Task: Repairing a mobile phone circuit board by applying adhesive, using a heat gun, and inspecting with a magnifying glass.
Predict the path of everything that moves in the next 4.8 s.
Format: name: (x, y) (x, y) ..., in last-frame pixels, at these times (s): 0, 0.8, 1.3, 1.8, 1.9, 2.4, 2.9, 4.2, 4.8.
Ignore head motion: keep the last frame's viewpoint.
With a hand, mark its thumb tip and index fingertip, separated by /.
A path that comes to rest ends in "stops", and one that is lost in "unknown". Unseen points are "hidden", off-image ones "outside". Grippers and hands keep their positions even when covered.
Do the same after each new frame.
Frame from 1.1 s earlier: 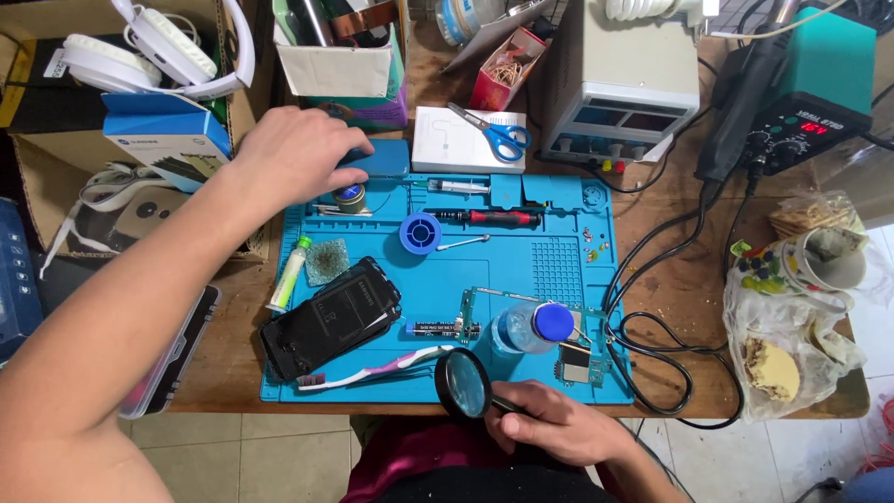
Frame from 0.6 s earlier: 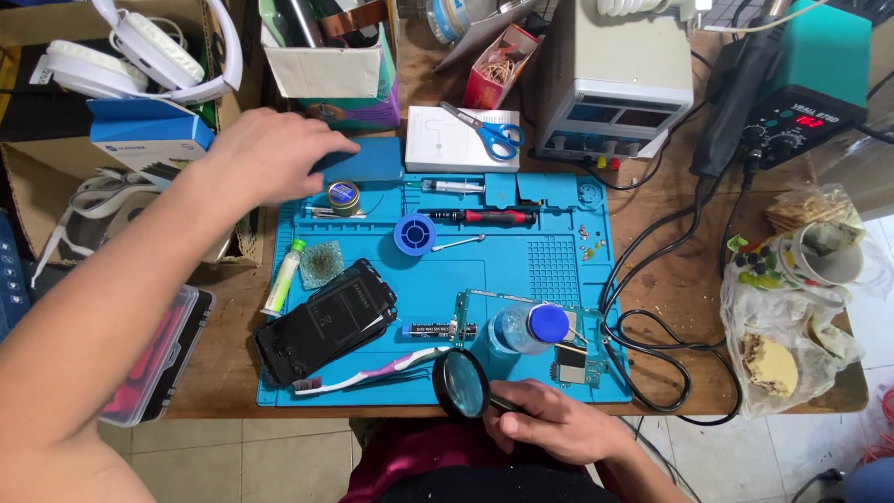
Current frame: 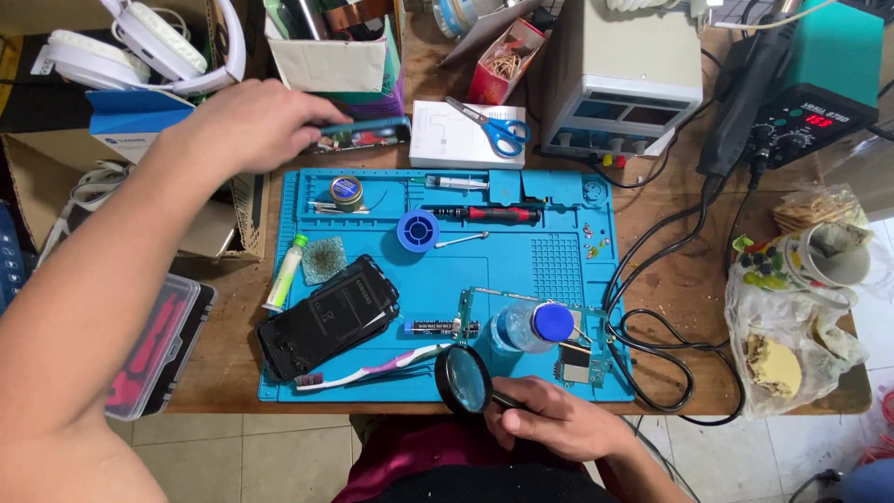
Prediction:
black magnifying glass: (465, 380) (468, 379) (469, 379) (460, 390) (463, 391) (564, 467) (647, 496) (609, 464) (521, 373)
left hand: (316, 137)/(344, 122) (302, 98)/(326, 86) (286, 146)/(357, 119) (314, 329)/(331, 329) (352, 382)/(368, 385) outside/(492, 496) outside (404, 225)/(426, 171) (287, 125)/(283, 93)
right hand: (504, 416)/(498, 434) (506, 415)/(502, 431) (505, 416)/(499, 430) (500, 423)/(489, 438) (506, 424)/(491, 441) (597, 481)/(568, 484) (615, 478)/(601, 496) (589, 457)/(584, 467) (544, 394)/(569, 391)

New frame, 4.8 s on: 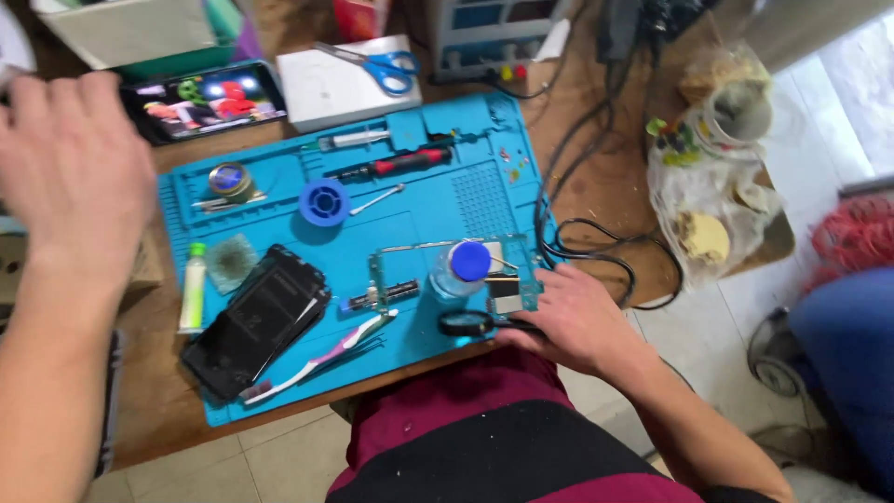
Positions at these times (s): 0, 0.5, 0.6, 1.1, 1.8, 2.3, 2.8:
black magnifying glass: (469, 324) (474, 306) stops
left hand: (124, 131)/(101, 93) (124, 142)/(101, 104) (131, 151)/(106, 100) (147, 142)/(141, 80) (172, 164)/(148, 71) (187, 164)/(138, 74) (171, 152)/(136, 73)
right hand: (495, 338)/(520, 327) (516, 314)/(549, 301) (517, 314)/(547, 300) (518, 308)/(542, 292) (520, 310)/(537, 283) stops

